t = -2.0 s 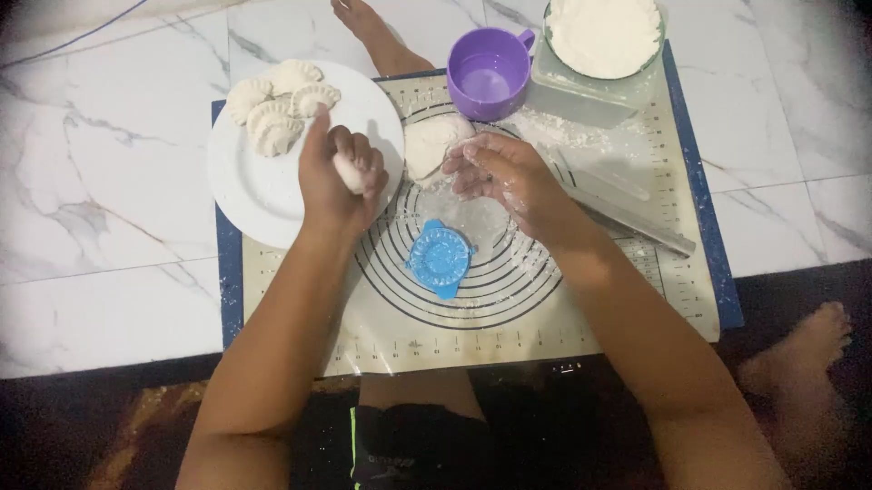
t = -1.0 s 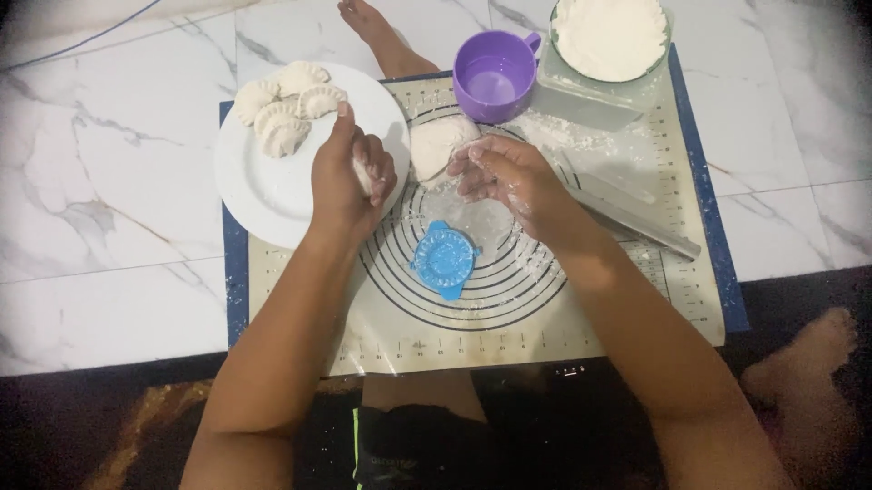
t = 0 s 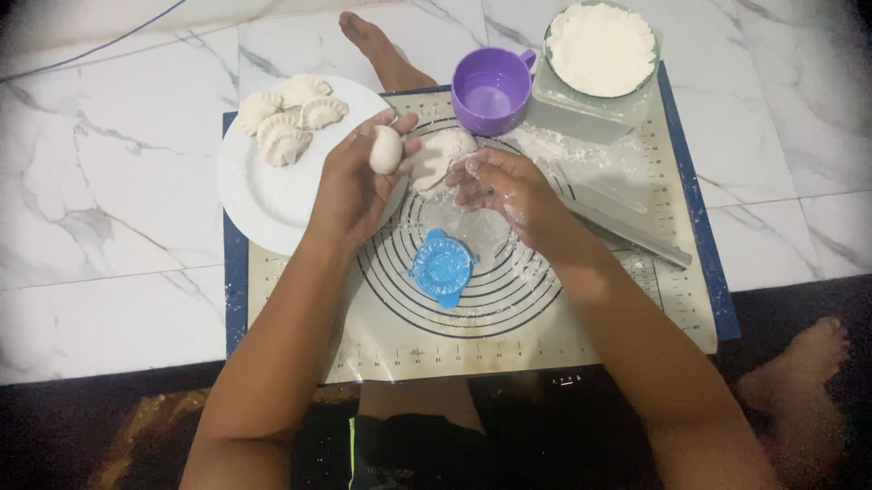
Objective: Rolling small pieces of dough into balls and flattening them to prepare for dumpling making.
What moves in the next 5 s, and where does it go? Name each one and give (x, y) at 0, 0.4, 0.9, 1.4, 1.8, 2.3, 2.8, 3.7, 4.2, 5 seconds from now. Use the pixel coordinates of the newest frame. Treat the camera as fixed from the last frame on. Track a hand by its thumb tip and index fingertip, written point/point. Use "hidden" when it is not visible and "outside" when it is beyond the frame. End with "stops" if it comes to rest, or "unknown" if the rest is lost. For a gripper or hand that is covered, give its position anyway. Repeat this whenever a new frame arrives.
small white dough ball: (384, 150) (356, 181) (419, 161) (449, 189) (448, 190) (456, 182) (520, 151) (531, 161) (521, 179) (525, 170)
left hand: (371, 127)/(392, 113) (319, 121)/(344, 167) (426, 160)/(421, 134) (452, 197)/(443, 151) (455, 195)/(444, 153) (447, 182)/(442, 143) (405, 148)/(414, 130) (407, 141)/(419, 137) stops
right hand: (470, 163)/(456, 166) (471, 160)/(456, 165) (459, 182)/(459, 152) (438, 203)/(446, 165) (435, 207)/(443, 165) (441, 195)/(452, 154) (525, 146)/(514, 107) (546, 111)/(518, 134) (536, 110)/(528, 172) (531, 118)/(519, 159)

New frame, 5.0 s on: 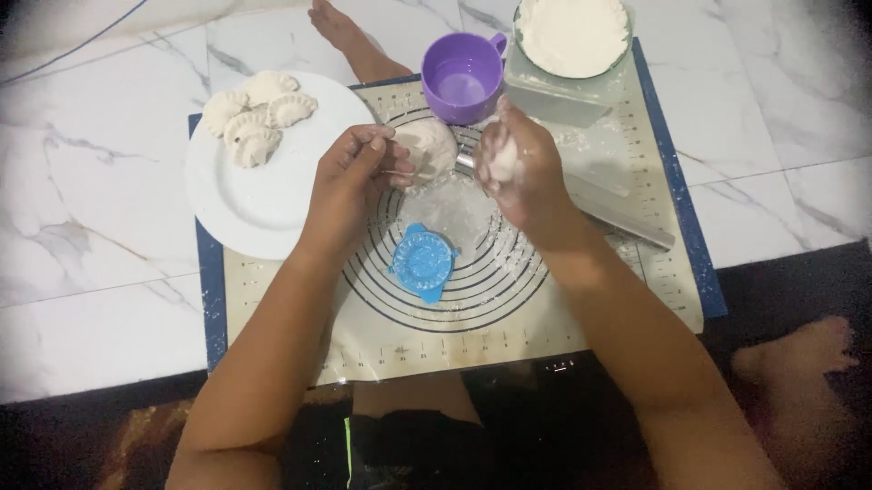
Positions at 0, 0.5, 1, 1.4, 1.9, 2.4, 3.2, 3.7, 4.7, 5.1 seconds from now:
small white dough ball: (504, 159) (512, 158) (496, 129) (516, 157) (518, 154) (512, 148) (521, 156) (525, 163) (346, 163) (367, 179)
left hand: (377, 137)/(392, 134) (374, 142)/(388, 132) (338, 132)/(346, 107) (243, 119)/(263, 83) (296, 123)/(314, 99) (296, 123)/(312, 102) (301, 124)/(317, 103) (297, 122)/(317, 102) (333, 133)/(340, 138) (386, 160)/(385, 150)
right hand: (507, 104)/(497, 148) (522, 97)/(515, 134) (510, 102)/(487, 96) (519, 98)/(517, 133) (524, 98)/(519, 140) (527, 100)/(504, 100) (530, 94)/(525, 143) (541, 89)/(531, 152) (540, 89)/(471, 95) (513, 101)/(456, 123)

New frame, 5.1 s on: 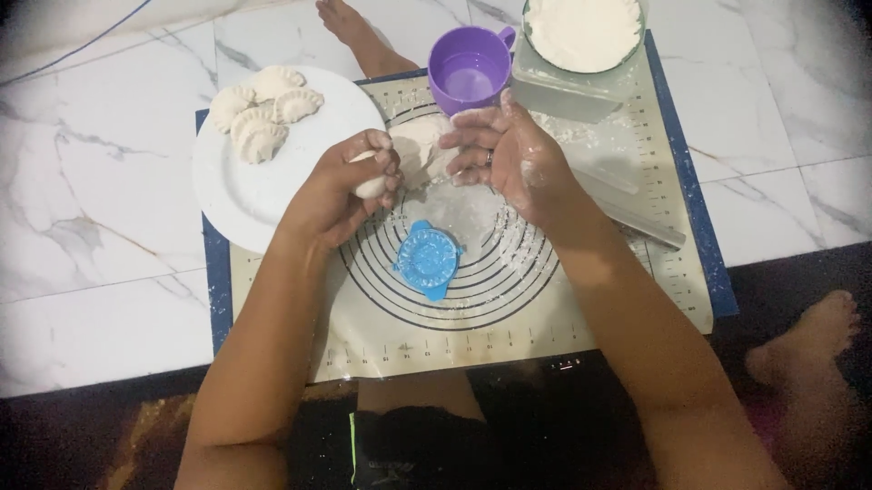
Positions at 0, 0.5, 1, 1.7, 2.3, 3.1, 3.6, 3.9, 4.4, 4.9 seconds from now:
small white dough ball: (368, 176) (363, 184) (343, 133) (342, 147) (340, 165) (332, 149) (325, 167) (327, 136) (330, 174) (330, 148)
left hand: (387, 157)/(386, 146) (364, 119)/(361, 173) (319, 113)/(345, 96) (305, 105)/(336, 121) (313, 101)/(334, 151) (318, 113)/(328, 114) (296, 108)/(316, 148) (293, 105)/(327, 103) (291, 102)/(315, 161) (308, 107)/(330, 109)
right hand: (515, 97)/(458, 120) (506, 95)/(461, 124) (499, 105)/(461, 121) (489, 117)/(460, 123) (481, 112)/(457, 123) stops

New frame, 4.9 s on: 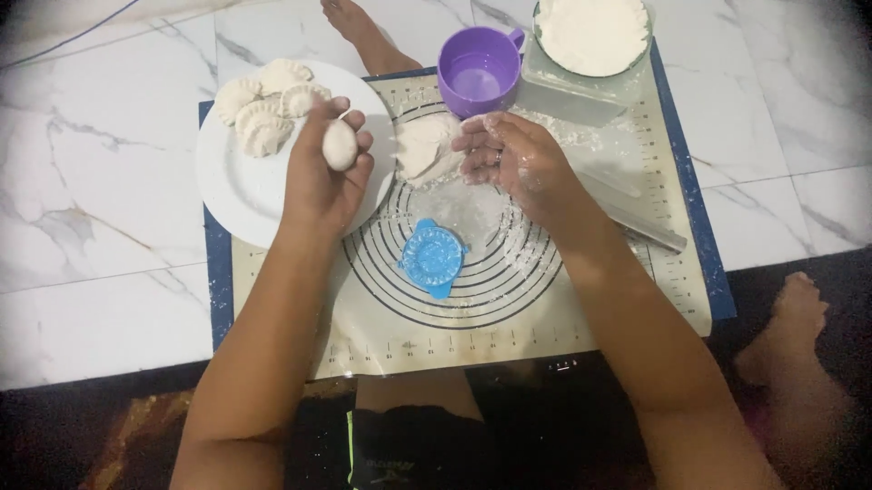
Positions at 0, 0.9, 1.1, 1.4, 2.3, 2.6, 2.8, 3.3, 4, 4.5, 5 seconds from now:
small white dough ball: (339, 144) (341, 146) (350, 158) (344, 172) (349, 164) (416, 145) (434, 164) (434, 173) (514, 123) (555, 144) (534, 79)
left hand: (319, 102)/(341, 105) (332, 118)/(346, 93) (342, 119)/(347, 124) (313, 98)/(333, 162) (314, 98)/(347, 146) (423, 158)/(412, 120) (444, 174)/(436, 144) (440, 178)/(429, 139) (382, 122)/(403, 109) (382, 128)/(397, 114) (313, 104)/(207, 89)
right hand: (490, 115)/(466, 125) (491, 124)/(463, 131) (487, 118)/(462, 128) (488, 117)/(461, 128) (485, 125)/(459, 129) (439, 179)/(443, 121) (424, 183)/(426, 140) (421, 192)/(428, 149) (516, 125)/(519, 107) (586, 77)/(564, 122) (534, 98)/(526, 44)

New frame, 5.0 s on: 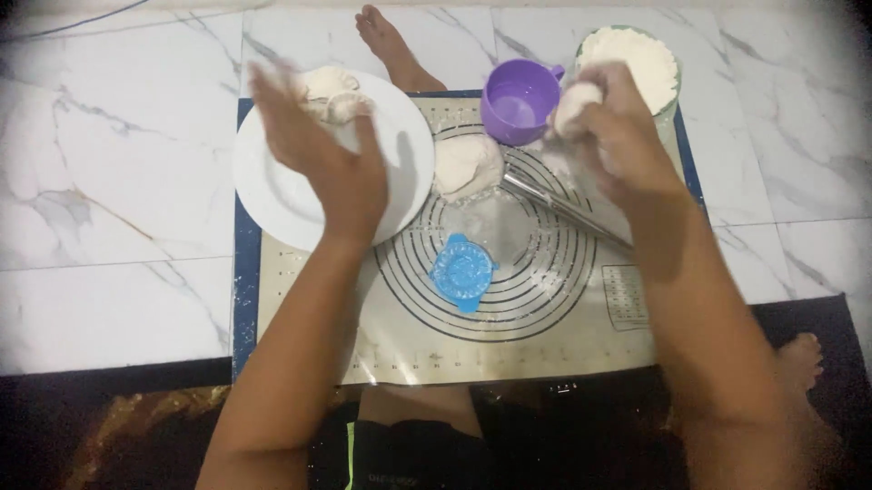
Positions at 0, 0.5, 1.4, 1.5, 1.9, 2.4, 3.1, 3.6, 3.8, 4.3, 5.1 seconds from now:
small white dough ball: (576, 109) (522, 92) (543, 79) (546, 63) (537, 120) (554, 164) (529, 162) (551, 176) stops
left hand: (361, 109)/(271, 84) (424, 133)/(417, 119) (422, 145)/(420, 127) (423, 143)/(420, 129) (423, 144)/(422, 131) stops
right hand: (576, 126)/(572, 76) (529, 107)/(528, 73) (547, 95)/(550, 55) (546, 79)/(551, 37) (577, 77)/(529, 81) (586, 105)/(560, 148) (538, 125)/(523, 128) (561, 113)/(554, 165) (550, 115)/(543, 156) (558, 112)/(554, 156) (586, 107)/(550, 153)

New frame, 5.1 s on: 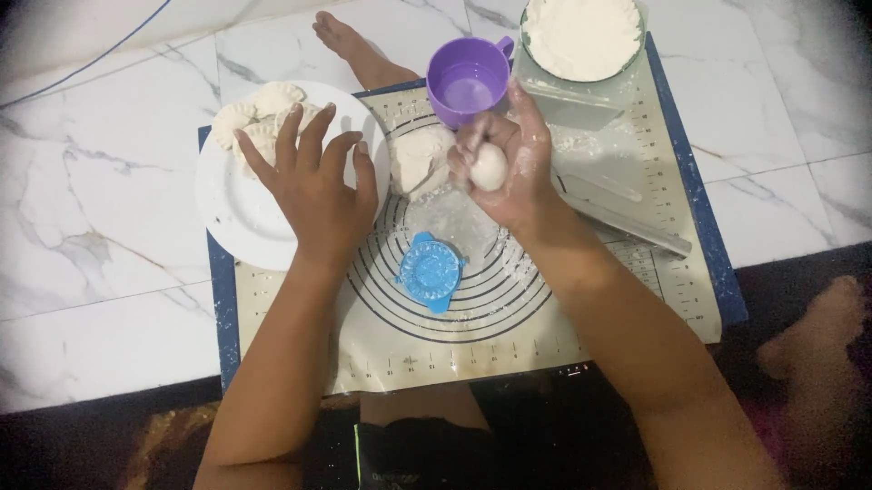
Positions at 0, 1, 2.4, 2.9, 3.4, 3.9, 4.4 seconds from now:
small white dough ball: (488, 166) (495, 171) (443, 159) (452, 183) (453, 190) (450, 195) (449, 197)
left hand: (358, 145)/(358, 134) (347, 138)/(347, 128) (442, 197)/(441, 150) (452, 210)/(454, 180) (467, 209)/(475, 171) (465, 212)/(479, 184) (464, 213)/(474, 189)
right hand: (522, 83)/(486, 142) (541, 78)/(509, 156) (525, 85)/(436, 87) (539, 94)/(438, 72) (541, 99)/(451, 64) (547, 100)/(458, 61) (550, 98)/(463, 62)

